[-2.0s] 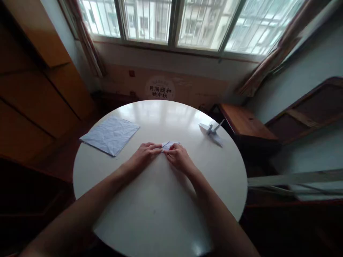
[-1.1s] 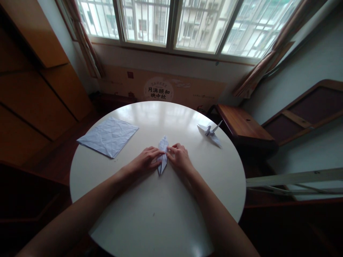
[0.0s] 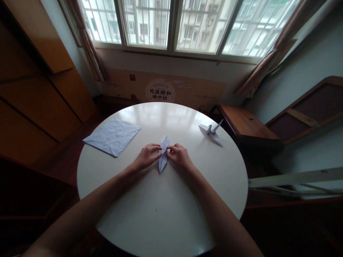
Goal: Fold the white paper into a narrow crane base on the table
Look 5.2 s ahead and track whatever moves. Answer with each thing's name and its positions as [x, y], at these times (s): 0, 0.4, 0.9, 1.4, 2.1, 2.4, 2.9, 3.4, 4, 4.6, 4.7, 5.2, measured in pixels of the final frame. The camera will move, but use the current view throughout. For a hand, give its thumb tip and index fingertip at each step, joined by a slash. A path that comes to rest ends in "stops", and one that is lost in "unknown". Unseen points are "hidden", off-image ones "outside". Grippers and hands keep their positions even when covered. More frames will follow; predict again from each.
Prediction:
left hand: [162, 154]/[163, 151] [164, 153]/[158, 143] [160, 145]/[157, 142] [160, 145]/[155, 145] [163, 151]/[163, 148] [164, 150]/[165, 149] [163, 149]/[162, 147] [165, 149]/[166, 149] [165, 148]/[167, 147] [165, 150]/[162, 149] stops
right hand: [168, 154]/[165, 149] [163, 153]/[160, 148] [165, 148]/[164, 141] [164, 149]/[163, 148] [162, 151]/[164, 152] [161, 149]/[166, 151] [163, 148]/[165, 150] [166, 146]/[168, 148] [165, 147]/[167, 147] [165, 146]/[170, 146] [166, 146]/[170, 146] [163, 149]/[165, 152]

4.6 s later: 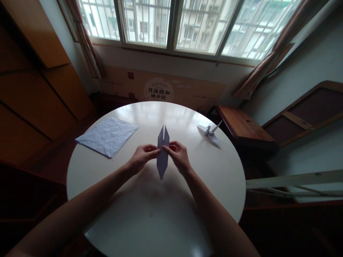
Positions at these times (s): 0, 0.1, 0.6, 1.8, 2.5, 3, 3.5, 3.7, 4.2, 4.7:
white paper folded into a narrow crane base: [163, 151] [163, 152] [160, 152] [160, 153] [160, 156] stops
left hand: [162, 151]/[159, 150] [162, 151]/[160, 151] [161, 151]/[159, 152] [156, 156]/[163, 154] [158, 157]/[162, 154] [155, 162]/[164, 157] stops
right hand: [162, 147]/[166, 148] [162, 147]/[167, 148] [159, 150]/[162, 154] [162, 155]/[161, 154] [165, 154]/[162, 152] [164, 155]/[161, 152] [165, 155]/[163, 153] stops

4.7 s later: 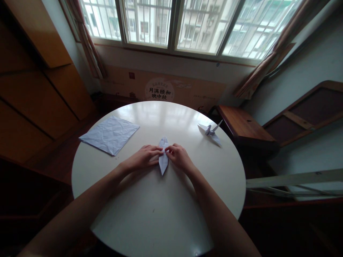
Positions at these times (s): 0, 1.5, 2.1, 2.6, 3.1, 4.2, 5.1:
left hand: [159, 162]/[165, 155] [159, 153]/[160, 155] [158, 151]/[161, 140] [161, 152]/[164, 151] [160, 155]/[166, 150] stops
right hand: [167, 153]/[164, 152] [165, 154]/[164, 155] [165, 151]/[165, 152] [165, 151]/[164, 150] [165, 150]/[164, 145] stops

